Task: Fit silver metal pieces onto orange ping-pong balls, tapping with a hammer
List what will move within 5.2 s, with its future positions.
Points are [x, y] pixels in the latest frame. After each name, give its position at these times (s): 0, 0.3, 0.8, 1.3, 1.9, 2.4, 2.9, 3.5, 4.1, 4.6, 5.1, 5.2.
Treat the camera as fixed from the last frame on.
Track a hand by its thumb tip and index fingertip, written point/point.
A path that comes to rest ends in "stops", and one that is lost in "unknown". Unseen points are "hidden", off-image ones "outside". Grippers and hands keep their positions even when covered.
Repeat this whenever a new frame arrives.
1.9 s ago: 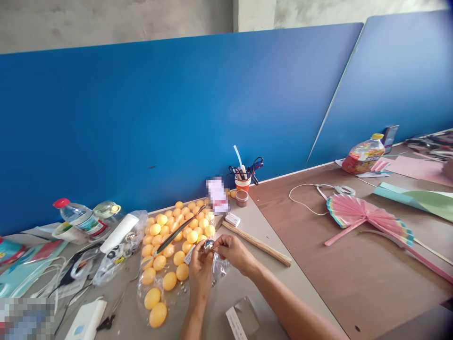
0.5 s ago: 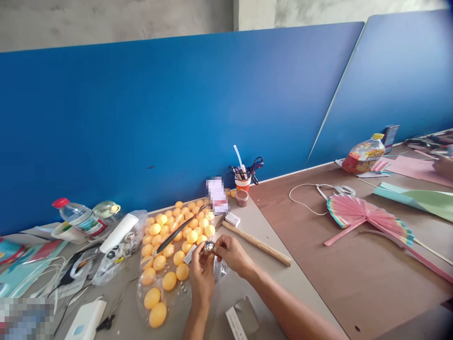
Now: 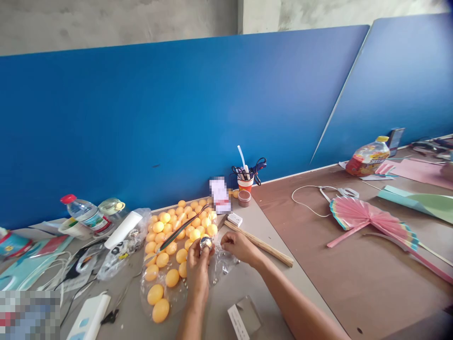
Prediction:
ping-pong ball covered with silver pieces: [206, 244] [206, 244] [205, 244] [205, 244] [209, 243] [210, 243] [212, 244] [212, 244] [205, 242] [202, 243] [197, 248] [196, 249]
hammer with wooden handle: [256, 242] [256, 242] [256, 242] [256, 242] [256, 242] [256, 242] [256, 242] [256, 242] [256, 241] [255, 242] [239, 241] [230, 251]
left hand: [206, 244]/[201, 240] [207, 245]/[202, 240] [205, 244]/[201, 240] [205, 244]/[200, 240] [211, 246]/[208, 240] [211, 247]/[208, 240] [213, 248]/[208, 240] [215, 249]/[208, 241] [206, 245]/[202, 239] [199, 245]/[200, 244] [191, 244]/[196, 251] [191, 243]/[196, 252]
right hand: [223, 248]/[222, 248] [224, 260]/[219, 259] [227, 254]/[221, 254] [229, 250]/[224, 250] [217, 247]/[218, 245] [216, 248]/[218, 248] [219, 249]/[219, 250] [216, 248]/[219, 248] [235, 232]/[235, 230] [242, 233]/[240, 232] [228, 232]/[230, 237] [221, 243]/[226, 248]

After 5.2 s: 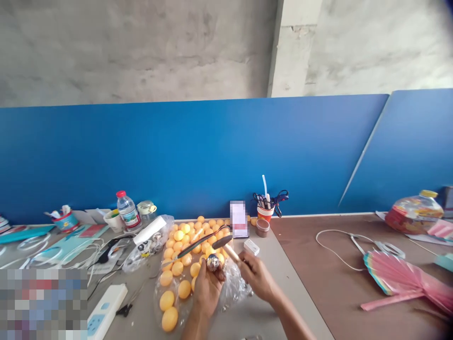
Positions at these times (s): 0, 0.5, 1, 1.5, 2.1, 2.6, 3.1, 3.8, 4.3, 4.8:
ping-pong ball covered with silver pieces: [213, 263] [207, 265] [204, 265] [204, 266] [201, 265] [206, 267] [203, 265] [203, 266] [201, 262] [200, 262]
hammer with wooden handle: [247, 270] [234, 274] [235, 273] [239, 269] [237, 271] stops
left hand: [209, 254]/[212, 266] [199, 252]/[207, 268] [194, 253]/[206, 269] [194, 253]/[207, 269] [190, 253]/[204, 269] [194, 253]/[208, 271] [194, 253]/[206, 271] [192, 252]/[204, 269] [191, 254]/[202, 269] [192, 253]/[202, 266]
right hand: [238, 262]/[242, 269] [230, 267]/[236, 279] [232, 266]/[240, 277] [234, 263]/[239, 274] [233, 264]/[236, 275] [234, 265]/[237, 276] [235, 264]/[239, 275] [231, 266]/[236, 278] stops

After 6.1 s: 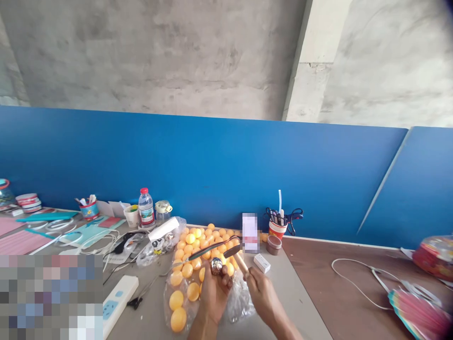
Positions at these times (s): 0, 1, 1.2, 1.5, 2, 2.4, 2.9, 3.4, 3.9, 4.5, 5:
ping-pong ball covered with silver pieces: [216, 265] [219, 268] [216, 264] [217, 264] [225, 266] [226, 267] [227, 268] [230, 269] stops
hammer with wooden handle: [251, 278] [250, 282] [267, 275] [277, 290] [281, 295] stops
left hand: [211, 257]/[217, 271] [215, 258]/[220, 267] [212, 258]/[215, 263] [216, 258]/[215, 263] [224, 262]/[221, 266] [226, 262]/[222, 263] [228, 264]/[224, 263] [229, 262]/[226, 261] [235, 264]/[233, 262] [240, 267]/[237, 266] [240, 267]/[236, 266]
right hand: [245, 274]/[249, 287] [247, 274]/[249, 288] [259, 266]/[258, 273] [263, 271]/[262, 273] [265, 274]/[262, 275] [256, 289]/[252, 290] [259, 296]/[252, 295] [244, 268]/[243, 272] [239, 274]/[239, 273] [237, 277]/[238, 276] [237, 276]/[240, 279]

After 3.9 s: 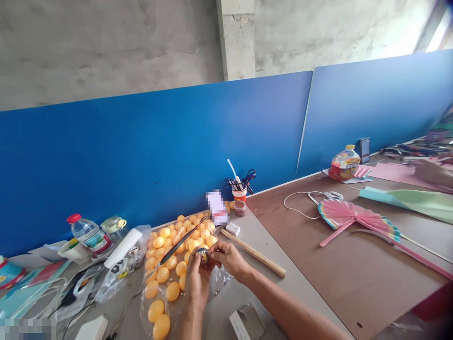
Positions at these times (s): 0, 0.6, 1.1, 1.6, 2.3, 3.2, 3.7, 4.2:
right hand: [209, 256]/[210, 255] [210, 259]/[210, 257] [209, 258]/[212, 259] [210, 258]/[214, 260] [211, 253]/[216, 255] [231, 254]/[225, 256] [234, 258]/[228, 258] [234, 257]/[228, 256]

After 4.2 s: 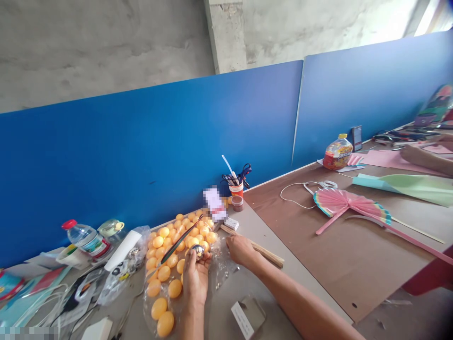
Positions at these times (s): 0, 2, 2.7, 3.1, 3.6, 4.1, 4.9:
small clear plastic bag of silver pieces: [224, 265] [224, 265] [224, 265] [224, 265] [222, 262] [220, 259] [214, 252]
left hand: [196, 248]/[196, 250] [204, 248]/[204, 248] [206, 249]/[205, 250] [197, 248]/[197, 251] stops
right hand: [233, 251]/[227, 250] [210, 256]/[212, 255] [208, 255]/[213, 252] [220, 256]/[221, 254] [239, 253]/[235, 255] [231, 250]/[228, 252] [217, 243]/[223, 243]

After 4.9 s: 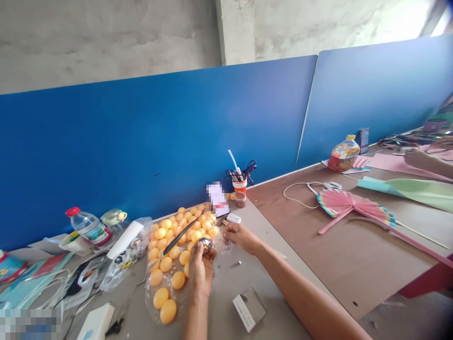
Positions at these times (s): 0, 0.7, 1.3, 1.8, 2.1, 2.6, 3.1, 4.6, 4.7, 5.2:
small clear plastic bag of silver pieces: [221, 244] [219, 242] [222, 249] [222, 249] [225, 253] stops
right hand: [220, 236]/[226, 237] [224, 236]/[223, 235] [236, 256]/[228, 252] [236, 251]/[229, 250] [234, 232]/[231, 232] [221, 231]/[219, 230] [213, 244]/[214, 242] [210, 242]/[217, 245] stops

